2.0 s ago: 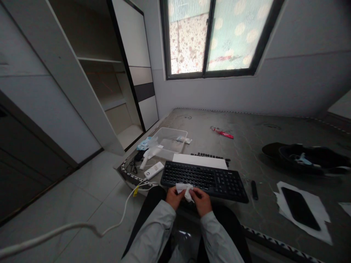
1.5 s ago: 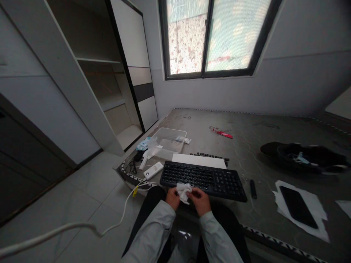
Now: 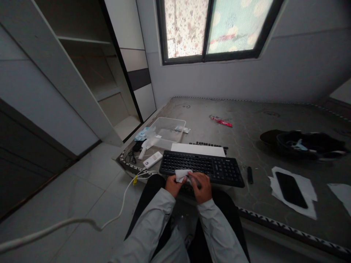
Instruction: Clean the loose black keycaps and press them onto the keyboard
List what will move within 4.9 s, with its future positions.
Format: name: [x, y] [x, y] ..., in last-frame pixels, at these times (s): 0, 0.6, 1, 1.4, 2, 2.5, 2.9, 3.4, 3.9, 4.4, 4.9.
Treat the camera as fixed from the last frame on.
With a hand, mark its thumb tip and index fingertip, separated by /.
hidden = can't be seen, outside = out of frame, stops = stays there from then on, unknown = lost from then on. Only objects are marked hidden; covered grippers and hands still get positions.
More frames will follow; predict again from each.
white cleaning wipe: [183, 175] [181, 175] [180, 174] [181, 174] [179, 175] [171, 174] [169, 173] stops
black keycap: hidden hidden [187, 177] [187, 177] [190, 172] [171, 158] [169, 156] [170, 156] [169, 157] hidden hidden
left hand: [187, 179]/[186, 175] [184, 177]/[184, 175] [183, 176]/[184, 175] [185, 177]/[184, 174] [177, 174]/[177, 172] [170, 174]/[170, 172] [167, 173]/[169, 173] [167, 173]/[169, 172] [169, 173]/[170, 172] [170, 174]/[171, 173] [167, 175]/[169, 175]
right hand: [193, 179]/[189, 174] [189, 179]/[188, 173] [187, 180]/[188, 175] [187, 181]/[187, 175] [191, 174]/[191, 170] [171, 157]/[172, 157] stops

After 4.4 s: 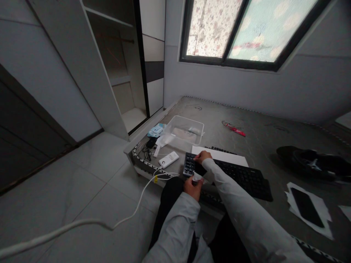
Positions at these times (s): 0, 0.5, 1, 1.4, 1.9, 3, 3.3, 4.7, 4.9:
white cleaning wipe: [198, 178] [200, 179] [204, 184] [199, 182] [203, 177] [204, 178] [205, 178] [214, 201] [213, 198]
black keycap: hidden hidden hidden hidden [219, 145] [217, 139] [225, 154] hidden hidden
left hand: [202, 179]/[201, 177] [200, 180]/[199, 179] [198, 176]/[199, 174] [198, 177]/[198, 177] [201, 171]/[203, 174] [202, 170]/[202, 173] [205, 174]/[205, 175] [216, 198]/[212, 190] [214, 195]/[211, 188]
right hand: [194, 159]/[197, 159] [199, 159]/[200, 160] [206, 176]/[205, 176] [217, 168]/[216, 169] [219, 144]/[220, 146] [217, 140]/[217, 140] [226, 155]/[225, 154] [218, 196]/[213, 192] [220, 193]/[212, 191]

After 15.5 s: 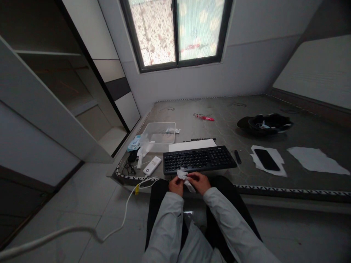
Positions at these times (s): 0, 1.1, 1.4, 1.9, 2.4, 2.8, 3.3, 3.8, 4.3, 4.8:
white cleaning wipe: [185, 178] [188, 179] [191, 178] [193, 171] [187, 174] [182, 176] [176, 180] stops
black keycap: hidden [193, 174] hidden hidden hidden hidden hidden [178, 178] [183, 174] [181, 173]
left hand: [184, 178]/[183, 174] [186, 175]/[184, 171] [185, 172]/[182, 168] [194, 172]/[193, 168] [188, 174]/[185, 170] [182, 175]/[182, 172] [177, 178]/[176, 175] [174, 176]/[175, 174] stops
right hand: [189, 178]/[188, 176] [194, 174]/[194, 174] [199, 169]/[199, 169] [194, 172]/[194, 172] [192, 171]/[190, 170] [187, 174]/[185, 170] [180, 182]/[177, 177] [179, 180]/[179, 176] [183, 174]/[185, 171] [184, 176]/[182, 172]

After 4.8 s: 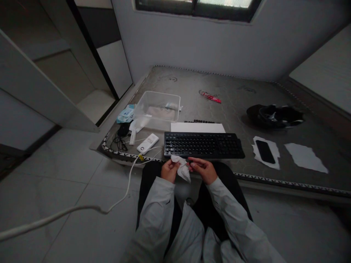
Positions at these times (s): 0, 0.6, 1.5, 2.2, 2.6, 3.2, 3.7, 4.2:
white cleaning wipe: [182, 167] [182, 167] [179, 168] [180, 168] [181, 169] [186, 173] [182, 172] [187, 166]
black keycap: [189, 160] [192, 157] [177, 137] [177, 137] [177, 138] hidden hidden hidden
left hand: [181, 162]/[179, 158] [181, 162]/[179, 157] [178, 163]/[177, 158] [179, 163]/[177, 158] [181, 163]/[178, 158] [186, 168]/[183, 161] [180, 167]/[178, 161] [175, 157]/[184, 158]
right hand: [192, 165]/[189, 158] [194, 160]/[191, 156] [178, 138]/[178, 137] [177, 138]/[178, 137] [177, 139]/[178, 137] [178, 141]/[178, 138] [185, 146]/[185, 146] [190, 165]/[190, 165]

